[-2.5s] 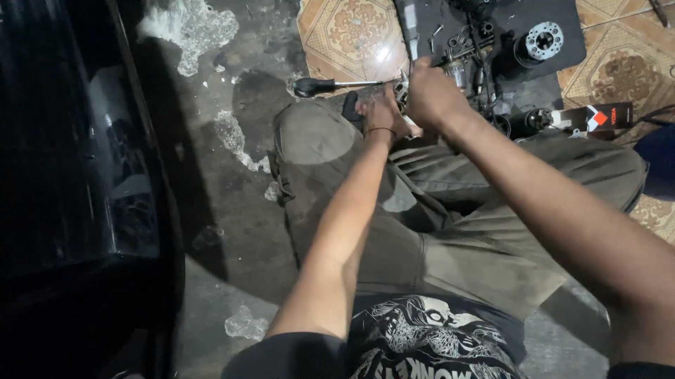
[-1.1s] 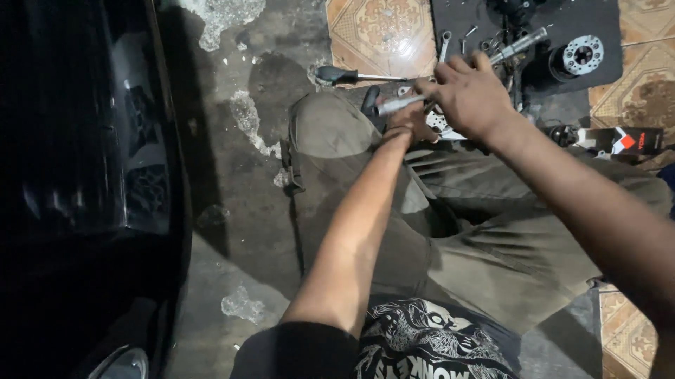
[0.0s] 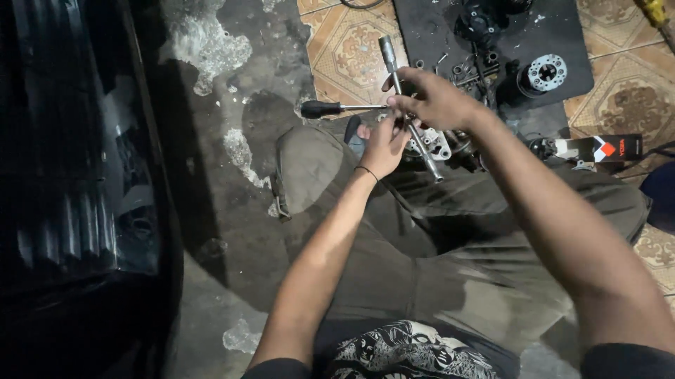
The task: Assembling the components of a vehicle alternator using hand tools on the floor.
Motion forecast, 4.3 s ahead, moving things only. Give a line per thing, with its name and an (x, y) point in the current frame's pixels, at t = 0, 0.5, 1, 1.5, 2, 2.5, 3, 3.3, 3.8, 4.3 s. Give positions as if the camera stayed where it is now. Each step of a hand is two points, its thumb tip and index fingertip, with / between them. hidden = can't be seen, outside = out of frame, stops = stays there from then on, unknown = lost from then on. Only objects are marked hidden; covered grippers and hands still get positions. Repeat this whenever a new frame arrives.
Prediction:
Y-shaped socket wrench: (402, 107) (403, 102) (404, 109) (412, 112) (415, 115) (408, 113) (408, 107) (411, 105) stops
left hand: (414, 127)/(413, 121) (403, 137)/(395, 138) (406, 139)/(413, 119) (416, 126)/(417, 110) (416, 129)/(419, 118) (414, 141)/(422, 136) (413, 131)/(417, 115) (415, 137)/(419, 128) (417, 126)/(421, 111) (412, 119)/(411, 106)
right hand: (394, 103)/(392, 85) (374, 169)/(386, 162) (365, 119)/(383, 96) (411, 97)/(435, 88) (415, 109)/(457, 125) (399, 132)/(416, 118) (394, 131)/(418, 134) (393, 101)/(409, 86) (398, 110)/(406, 86) (476, 99)/(485, 52)

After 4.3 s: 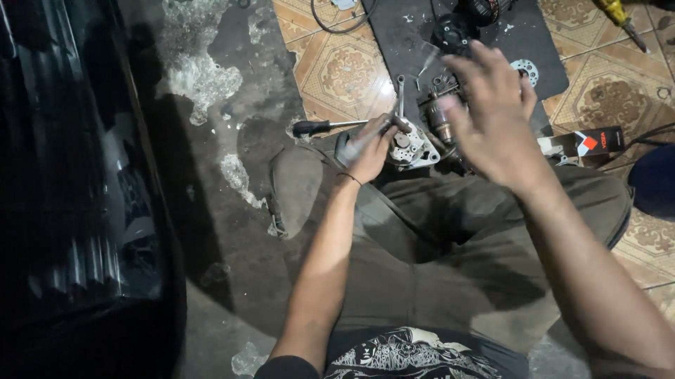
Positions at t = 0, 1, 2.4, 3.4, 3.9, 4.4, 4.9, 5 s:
Y-shaped socket wrench: (394, 116) (394, 131) (391, 135) (395, 127) (394, 130) (402, 127) (340, 104) (327, 101)
left hand: (395, 131)/(393, 119) (397, 138)/(397, 128) (397, 145)/(398, 145) (405, 146)/(393, 136) (394, 141)/(394, 141) (402, 137)/(398, 130) (350, 109)/(356, 115) (334, 110)/(345, 110)
right hand: (444, 106)/(448, 63) (385, 151)/(391, 144) (389, 159)/(392, 152) (386, 156)/(395, 148) (385, 157)/(392, 152) (390, 158)/(391, 151) (409, 133)/(414, 123) (432, 109)/(439, 103)

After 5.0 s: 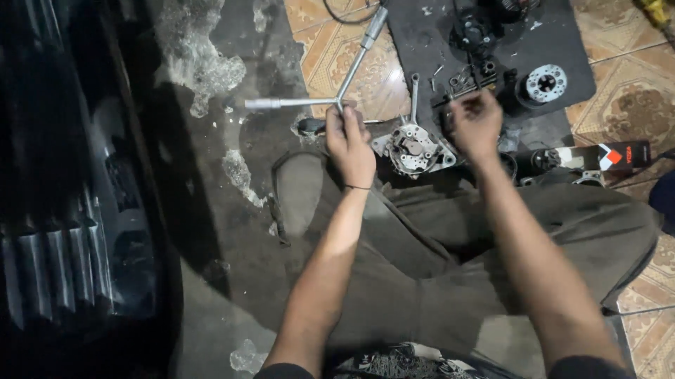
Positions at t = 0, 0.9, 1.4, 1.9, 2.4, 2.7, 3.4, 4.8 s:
Y-shaped socket wrench: (339, 101) (331, 89) (344, 86) (372, 112) (373, 116) (362, 114) (364, 58) (346, 96)
silver alternator body: (412, 149) (412, 149) (412, 149) (414, 156) (409, 157) (410, 160) (400, 173) (400, 173)
round black alternator cover: (474, 33) (462, 32) (484, 29) (505, 136) (501, 165) (505, 169) (512, 157) (469, 190)
left hand: (346, 112)/(358, 112) (353, 105)/(354, 102) (367, 106)/(370, 114) (397, 137)/(384, 136) (395, 143)/(378, 140) (384, 132)/(370, 140) (364, 66)/(356, 58) unknown
right hand: (450, 107)/(458, 101) (463, 52)/(489, 18) (492, 36)/(497, 18) (522, 143)/(518, 138) (494, 170)/(517, 165) (499, 175)/(521, 168) (507, 184)/(526, 164) (482, 245)/(499, 221)

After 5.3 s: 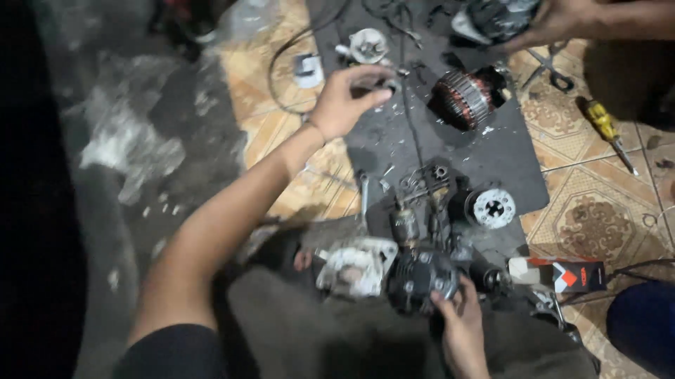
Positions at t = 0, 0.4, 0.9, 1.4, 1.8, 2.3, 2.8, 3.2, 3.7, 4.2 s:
round black alternator cover: (423, 280) (438, 270) (439, 270) (440, 268) (439, 274) (440, 274) (439, 274) stops
small black insulator bushing: (389, 87) (341, 242) (312, 222) (333, 232) (329, 228) (332, 231) (331, 238) (332, 239) (336, 238) (337, 236)
left hand: (391, 90)/(395, 66) (332, 245)/(335, 218) (318, 230)/(315, 216) (331, 234)/(334, 231) (332, 226)/(329, 221) (329, 226)/(332, 222) (326, 239)/(333, 233) (330, 241)/(335, 235) stops
right hand: (441, 294)/(455, 271) (440, 282)/(463, 265) (450, 285)/(468, 259) stops

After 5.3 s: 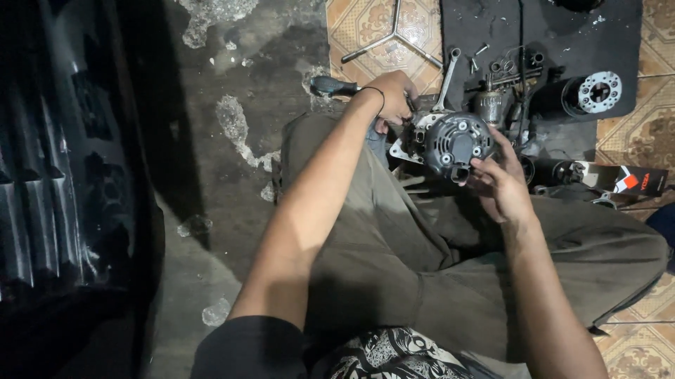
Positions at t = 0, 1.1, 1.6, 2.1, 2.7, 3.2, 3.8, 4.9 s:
round black alternator cover: (459, 145) (447, 134) (440, 135) (430, 138) (436, 130) stops
right hand: (479, 165)/(490, 127) (447, 156)/(483, 130) (432, 157)/(470, 149) (413, 167)/(455, 116) (437, 165)/(449, 99) (439, 161)/(445, 97) (425, 152)/(432, 97) (429, 157)/(436, 94)

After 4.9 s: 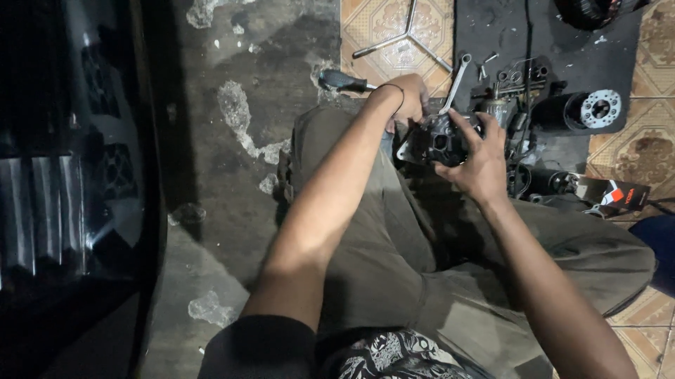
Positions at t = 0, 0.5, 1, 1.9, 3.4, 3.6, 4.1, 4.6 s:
round black alternator cover: (445, 140) (445, 140) (448, 141) (460, 136) (457, 144) (455, 146) (446, 146) (443, 140)
left hand: (423, 135)/(415, 113) (415, 129)/(430, 114) (419, 133)/(414, 118) (410, 121)/(416, 114) (418, 125)/(425, 119) stops
right hand: (436, 171)/(450, 111) (433, 170)/(453, 111) (432, 169)/(456, 111) (446, 163)/(477, 108) (439, 172)/(470, 121) (439, 174)/(470, 122) (432, 177)/(457, 122) (435, 170)/(452, 113)

